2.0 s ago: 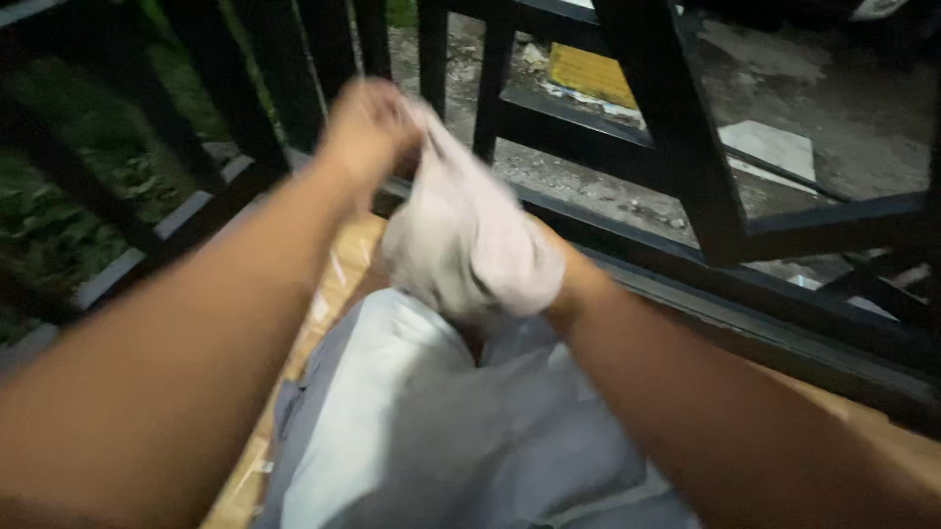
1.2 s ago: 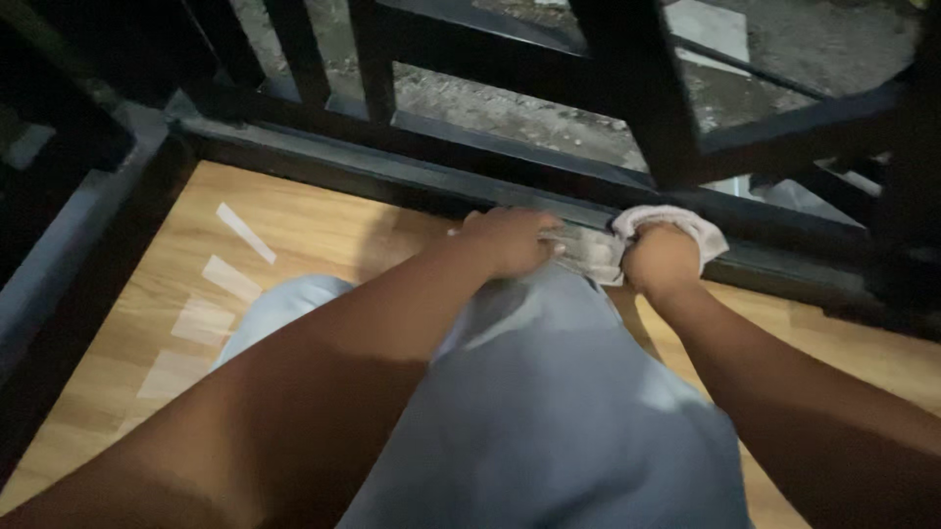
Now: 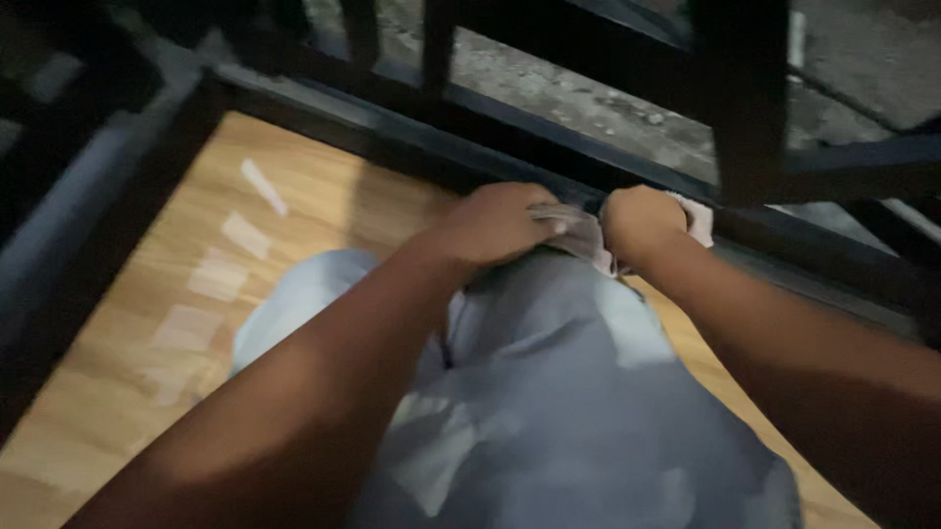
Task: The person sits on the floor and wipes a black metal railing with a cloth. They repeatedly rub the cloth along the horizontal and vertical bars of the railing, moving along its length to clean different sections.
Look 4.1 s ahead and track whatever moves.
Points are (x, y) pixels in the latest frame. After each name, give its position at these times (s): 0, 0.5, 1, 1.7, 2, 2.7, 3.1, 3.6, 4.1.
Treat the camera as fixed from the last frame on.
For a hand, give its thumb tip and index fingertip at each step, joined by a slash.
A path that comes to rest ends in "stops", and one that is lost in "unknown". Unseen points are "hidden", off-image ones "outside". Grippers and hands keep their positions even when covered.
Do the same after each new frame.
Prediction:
light gray cloth: (591, 235) (489, 195) (701, 279) (729, 282) (643, 251) (788, 291) (715, 266) (435, 204) (299, 199)
left hand: (554, 226)/(547, 213) (466, 204)/(466, 202) (646, 295)/(650, 286) (683, 291)/(692, 287) (624, 248)/(627, 244) (711, 318)/(724, 312) (667, 265)/(688, 264) (375, 211)/(386, 188) (238, 221)/(244, 212)
right hand: (622, 255)/(614, 233) (517, 184)/(512, 172) (716, 264)/(719, 259) (742, 260)/(743, 266) (663, 240)/(664, 239) (822, 272)/(821, 260) (728, 263)/(729, 255) (470, 189)/(472, 182) (304, 151)/(306, 127)

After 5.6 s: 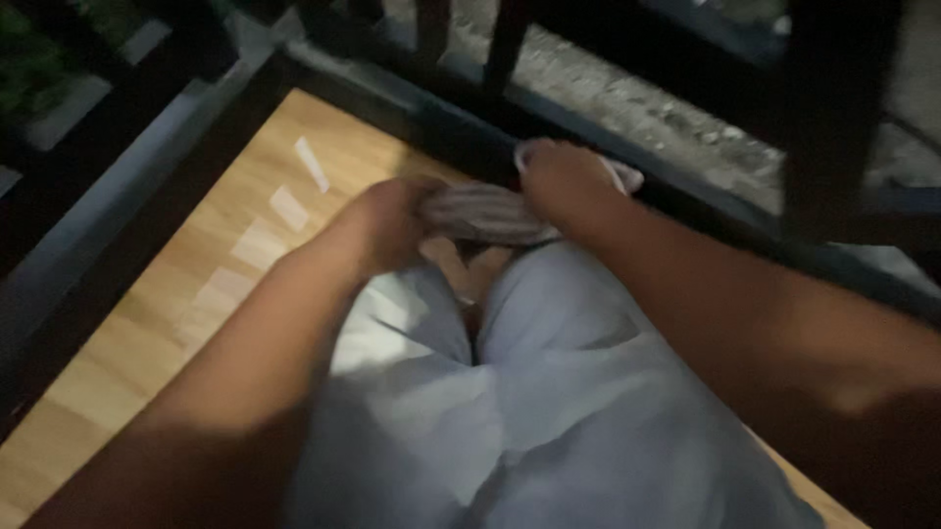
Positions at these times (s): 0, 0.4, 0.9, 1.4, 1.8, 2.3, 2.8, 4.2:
light gray cloth: (497, 210) (480, 205) (414, 175) (738, 253) (850, 332) (863, 306) (732, 253) (604, 223)
left hand: (440, 224)/(451, 192) (435, 221)/(437, 190) (388, 188)/(382, 169) (739, 266)/(723, 264) (820, 333)/(823, 307) (790, 342)/(815, 291) (698, 266)/(682, 250) (567, 248)/(559, 253)
right hand: (546, 193)/(541, 178) (517, 159)/(522, 155) (429, 121)/(432, 118) (732, 263)/(731, 232) (881, 318)/(871, 297) (877, 325)/(877, 257) (729, 214)/(758, 194) (591, 150)/(605, 148)

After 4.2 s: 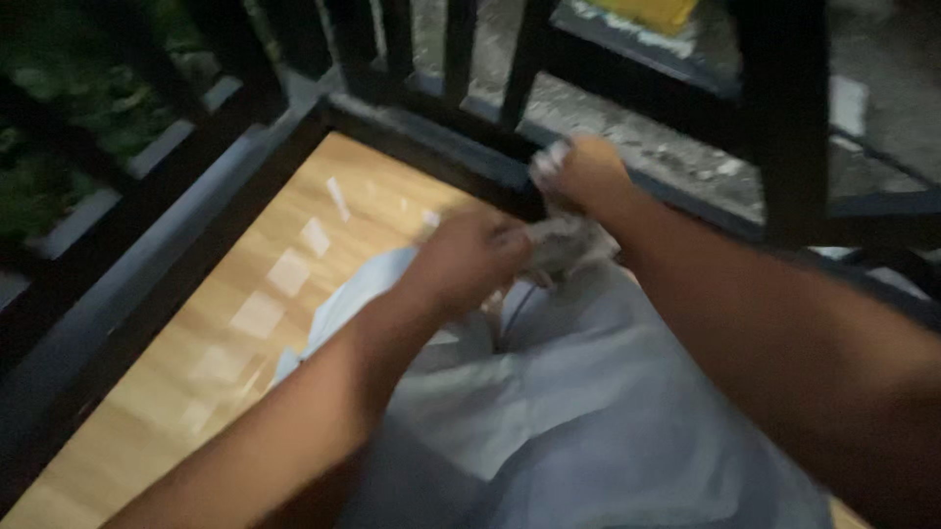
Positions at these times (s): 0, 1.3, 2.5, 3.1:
light gray cloth: (566, 238) (671, 162) (621, 122) (610, 170)
left hand: (524, 246)/(521, 256) (583, 194)/(570, 195) (544, 195)/(537, 204) (577, 199)/(565, 202)
right hand: (559, 182)/(572, 180) (729, 120)/(717, 108) (704, 59)/(701, 39) (611, 92)/(618, 29)

